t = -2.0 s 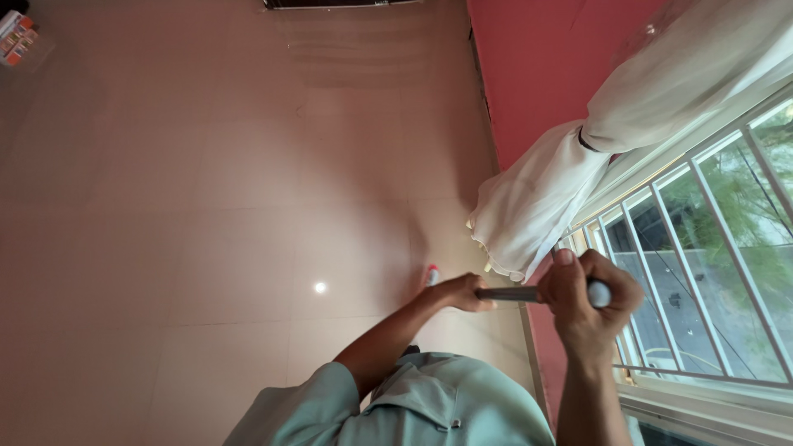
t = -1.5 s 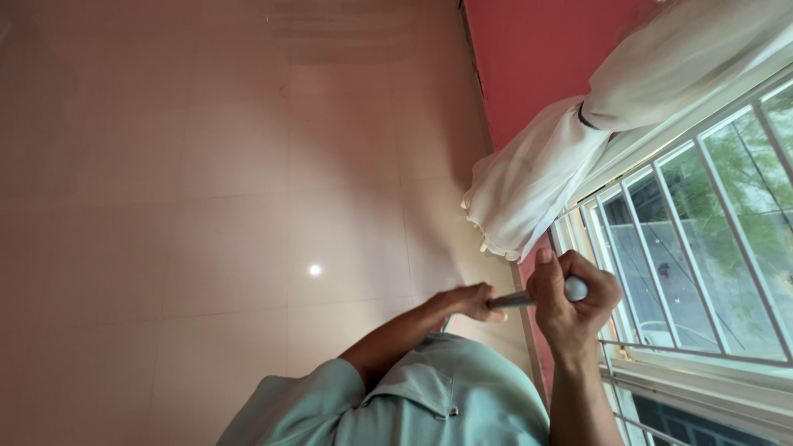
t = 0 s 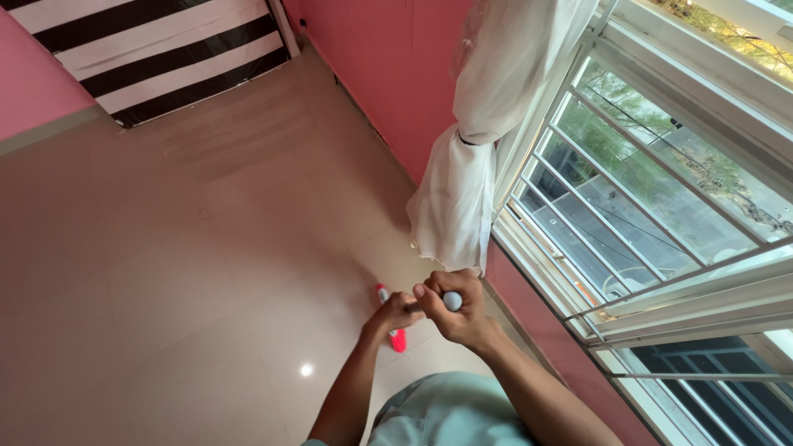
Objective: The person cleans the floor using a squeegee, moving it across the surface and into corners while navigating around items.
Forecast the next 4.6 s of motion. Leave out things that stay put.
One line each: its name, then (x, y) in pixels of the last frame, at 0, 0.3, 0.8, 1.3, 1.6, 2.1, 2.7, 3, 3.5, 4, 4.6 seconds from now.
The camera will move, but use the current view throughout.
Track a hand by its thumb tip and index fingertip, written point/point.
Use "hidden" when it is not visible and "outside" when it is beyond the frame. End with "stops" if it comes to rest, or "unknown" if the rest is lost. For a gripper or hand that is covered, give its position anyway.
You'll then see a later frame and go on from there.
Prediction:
red floor squeegee with long grey handle: (413, 307) (398, 295) (426, 302) (392, 282) (431, 279) (436, 269) (457, 253) (450, 245) (405, 217) (419, 206) (369, 200)
left hand: (431, 308)/(430, 302) (413, 292)/(405, 295) (459, 308)/(460, 309) (412, 281)/(403, 285) (449, 290)/(442, 288) (451, 271)/(450, 264) (469, 271)/(457, 276) (473, 266)/(467, 254) (426, 234)/(417, 243) (447, 225)/(441, 230) (390, 209)/(385, 220)
right hand: (420, 285)/(440, 307) (425, 280)/(441, 308) (388, 271)/(411, 295) (429, 261)/(446, 291) (476, 224)/(493, 263) (431, 221)/(452, 243) (466, 173)/(481, 203) (426, 182)/(444, 204) (419, 146)/(435, 171) (389, 135)/(410, 156) (387, 117)/(402, 133)

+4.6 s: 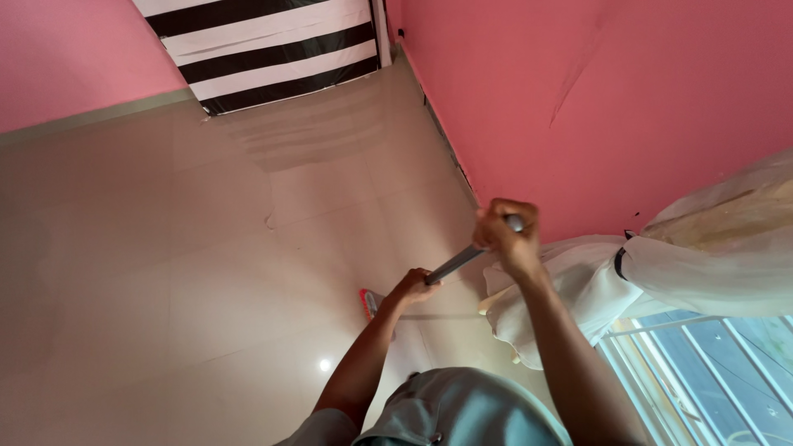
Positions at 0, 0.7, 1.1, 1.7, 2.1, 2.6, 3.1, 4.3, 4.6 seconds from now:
red floor squeegee with long grey handle: (432, 278) (439, 273) (399, 273) (436, 271) (422, 264) (448, 257) (471, 236) (468, 180) (441, 175)
left hand: (448, 278)/(438, 286) (463, 282)/(450, 288) (420, 278)/(416, 281) (464, 257)/(468, 250) (435, 277)/(428, 281) (457, 275)/(454, 277) (480, 260)/(473, 259) (488, 195)/(491, 193) (446, 204)/(444, 208)
right hand: (483, 211)/(498, 235) (460, 197)/(463, 224) (471, 200)/(462, 224) (416, 214)/(427, 238) (471, 209)/(469, 233) (522, 182)/(523, 210) (491, 180)/(512, 203) (446, 137)/(473, 147) (448, 116)/(470, 129)

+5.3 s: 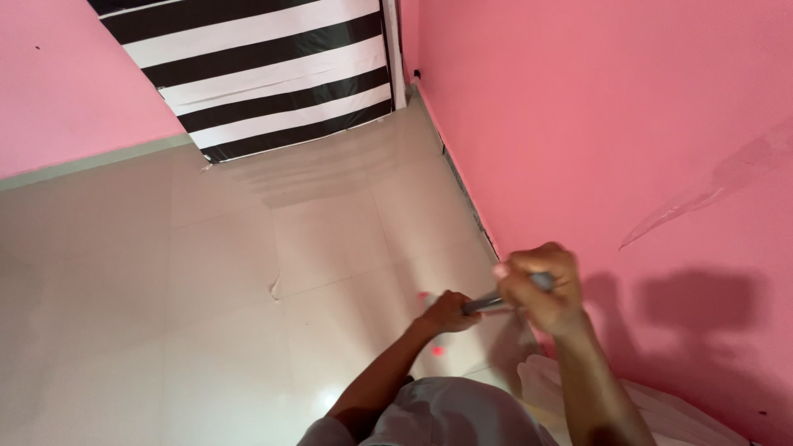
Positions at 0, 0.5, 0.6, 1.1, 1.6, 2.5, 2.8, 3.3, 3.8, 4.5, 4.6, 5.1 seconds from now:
red floor squeegee with long grey handle: (470, 307) (454, 305) (440, 300) (447, 299) (442, 294) (444, 261) (447, 266) (435, 261) (465, 246) (467, 252) (474, 248) (447, 245)
left hand: (481, 316)/(472, 318) (470, 311)/(468, 308) (455, 311)/(448, 312) (462, 313)/(459, 309) (465, 305)/(463, 302) (486, 270)/(482, 274) (461, 278)/(456, 279) (449, 274)/(434, 282) (480, 263)/(464, 269) (473, 272)/(464, 274) (487, 264)/(488, 257) (460, 260)/(454, 262)
right hand: (512, 262)/(535, 299) (448, 273)/(470, 296) (456, 261)/(484, 284) (470, 260)/(487, 289) (430, 263)/(461, 283) (416, 241)/(448, 255) (439, 230)/(468, 245) (479, 190)/(505, 216) (467, 198)/(494, 217) (502, 193)/(525, 222) (480, 204)/(507, 228) (477, 189)/(496, 214)

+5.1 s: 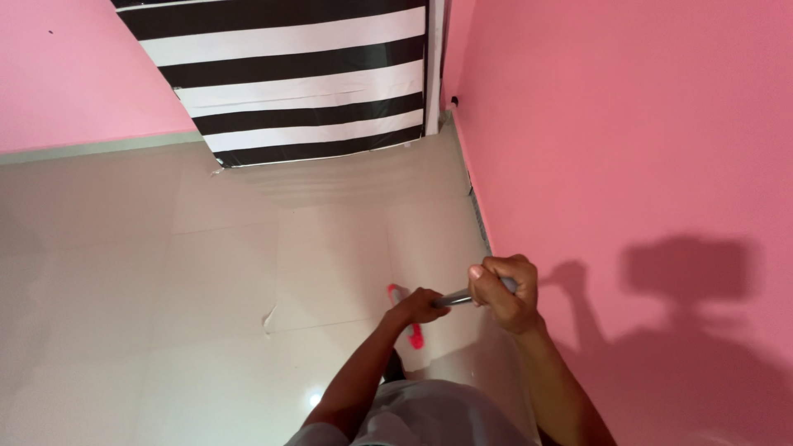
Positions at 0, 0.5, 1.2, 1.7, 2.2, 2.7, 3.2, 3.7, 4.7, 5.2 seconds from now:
red floor squeegee with long grey handle: (440, 302) (450, 292) (414, 285) (447, 277) (417, 282) (433, 264) (385, 252) (383, 239) (382, 227) (410, 199)
left hand: (455, 310)/(449, 308) (462, 306)/(458, 304) (431, 297)/(425, 299) (480, 294)/(484, 289) (437, 296)/(433, 298) (457, 285)/(456, 281) (406, 266)/(399, 271) (406, 252)/(388, 263) (396, 237)/(384, 245) (434, 214)/(423, 217)
right hand: (478, 266)/(496, 298) (515, 246)/(535, 283) (472, 219)/(488, 252) (419, 257)/(443, 280) (453, 220)/(473, 249) (413, 226)/(431, 252) (392, 187)/(417, 213) (410, 133)/(428, 165) (428, 107)/(428, 140) (394, 120)/(413, 147)

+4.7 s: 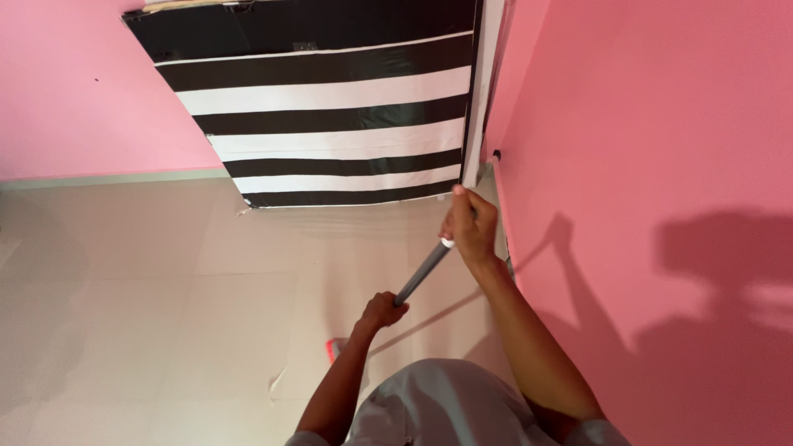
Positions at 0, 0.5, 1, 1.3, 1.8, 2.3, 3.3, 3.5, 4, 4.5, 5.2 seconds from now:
red floor squeegee with long grey handle: (401, 299) (433, 275) (416, 285) (461, 279) (471, 271) (490, 270) (489, 272) (502, 266) (447, 268) (484, 254) (433, 278)
left hand: (418, 300)/(405, 307) (460, 281)/(448, 280) (433, 289)/(422, 294) (478, 290)/(463, 296) (490, 279)/(485, 278) (515, 279)/(501, 291) (513, 280)/(502, 283) (535, 274)/(527, 276) (466, 274)/(454, 282) (520, 260)/(521, 250) (455, 285)/(441, 294)
right hand: (457, 184)/(456, 218) (418, 210)/(438, 237) (461, 183)/(459, 219) (464, 204)/(480, 238) (490, 199)/(490, 231) (532, 211)/(546, 230) (517, 208)/(541, 236) (502, 217)/(531, 240) (496, 193)/(516, 215) (460, 218)/(489, 233) (484, 207)/(501, 231)

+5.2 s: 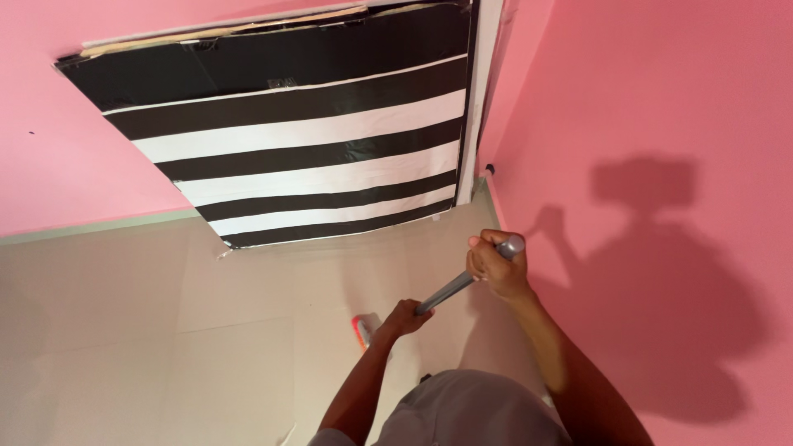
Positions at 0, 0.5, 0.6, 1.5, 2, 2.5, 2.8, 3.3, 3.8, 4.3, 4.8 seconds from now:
red floor squeegee with long grey handle: (423, 308) (439, 305) (425, 312) (437, 291) (431, 277) (463, 252) (438, 260) (488, 224) (474, 241) (481, 220) (462, 242)
left hand: (444, 306)/(431, 315) (464, 304)/(459, 304) (444, 314)/(432, 323) (458, 292)/(450, 295) (446, 281)/(436, 285) (486, 261)/(476, 263) (457, 262)/(447, 264) (498, 238)/(483, 241) (485, 250)/(475, 251) (497, 226)/(485, 229) (479, 244)/(468, 249)
right hand: (473, 237)/(494, 262) (422, 273)/(457, 290) (423, 272)/(458, 290) (433, 253)/(468, 268) (470, 206)/(493, 232) (454, 207)/(482, 226) (482, 190)/(500, 213) (500, 165)/(525, 191) (512, 171)/(537, 193) (517, 154)/(538, 180) (490, 178)/(514, 196)

